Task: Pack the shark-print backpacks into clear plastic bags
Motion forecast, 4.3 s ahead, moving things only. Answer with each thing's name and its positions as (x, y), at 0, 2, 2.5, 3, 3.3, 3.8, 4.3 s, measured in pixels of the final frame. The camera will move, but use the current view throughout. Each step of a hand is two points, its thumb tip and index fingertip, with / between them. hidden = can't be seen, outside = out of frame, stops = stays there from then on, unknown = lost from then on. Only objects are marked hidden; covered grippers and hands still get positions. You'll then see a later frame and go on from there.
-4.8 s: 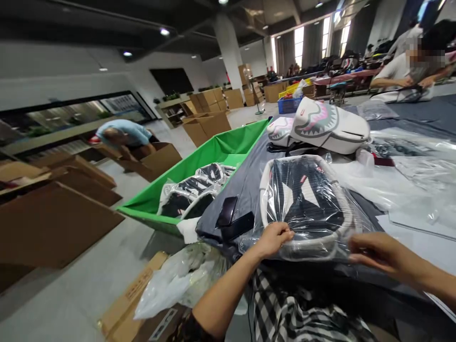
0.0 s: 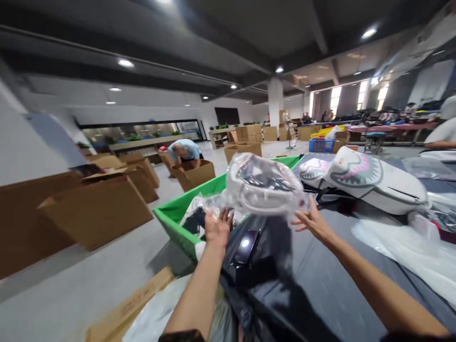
white and black shark-print backpack: (264, 184) (252, 204) stops
clear plastic bag: (264, 188) (252, 204) stops
white and black shark-print backpack: (374, 182) (356, 317) (346, 292) (323, 271) (316, 265) (336, 295) (347, 293)
left hand: (235, 214)/(248, 214) (307, 289)/(293, 261) (284, 221)/(278, 220) (267, 227)/(263, 229) (262, 225)/(264, 230) (287, 211)/(284, 208) (320, 229)/(314, 224)

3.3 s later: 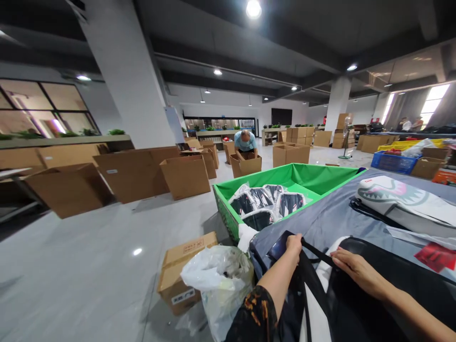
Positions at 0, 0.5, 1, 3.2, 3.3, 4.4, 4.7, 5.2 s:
white and black shark-print backpack: (370, 299) outside outside outside outside outside (404, 315) (400, 320)
left hand: (304, 226)/(304, 232) (350, 222)/(342, 218) (383, 260)/(376, 250) unknown
right hand: (331, 255)/(330, 265) (346, 235)/(339, 227) outside (397, 266)/(407, 261) (392, 268)/(402, 255) (381, 251)/(361, 244) (362, 243)/(344, 243) (375, 253)/(377, 261)

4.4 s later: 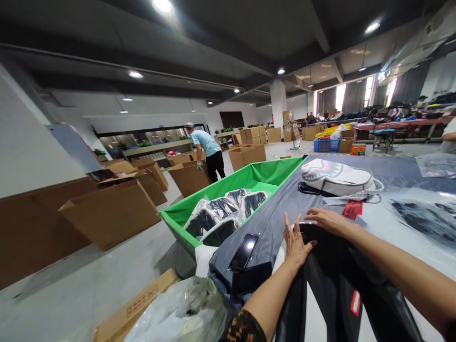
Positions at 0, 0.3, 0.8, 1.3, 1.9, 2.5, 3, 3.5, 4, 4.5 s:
white and black shark-print backpack: (342, 290) (338, 269) (338, 276) (339, 289) (339, 307) (344, 340) (339, 315) (337, 284) (347, 317) (338, 289)
left hand: (313, 243)/(300, 215) (315, 243)/(286, 216) (314, 240)/(306, 221) (320, 236)/(314, 223) (319, 236)/(320, 229) (310, 257)/(317, 257) (342, 265)/(325, 239) (340, 256)/(330, 234) (320, 237)/(315, 224) outside/(347, 331)
right hand: (318, 222)/(305, 222) (306, 221)/(295, 226) (315, 225)/(318, 231) (358, 241)/(359, 229) (342, 237)/(344, 224) (343, 269)/(344, 264) (336, 244)/(341, 239) unknown

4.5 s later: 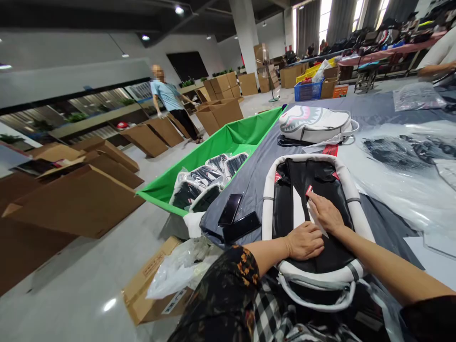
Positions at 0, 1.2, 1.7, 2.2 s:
white and black shark-print backpack: (312, 220) (316, 238) (313, 215) (311, 216)
left hand: (323, 251)/(317, 245) (329, 219)/(318, 196) (321, 225)/(320, 201) (321, 223)/(318, 201)
right hand: (310, 205)/(303, 196) (322, 210)/(315, 200) (360, 171)/(362, 175) unknown

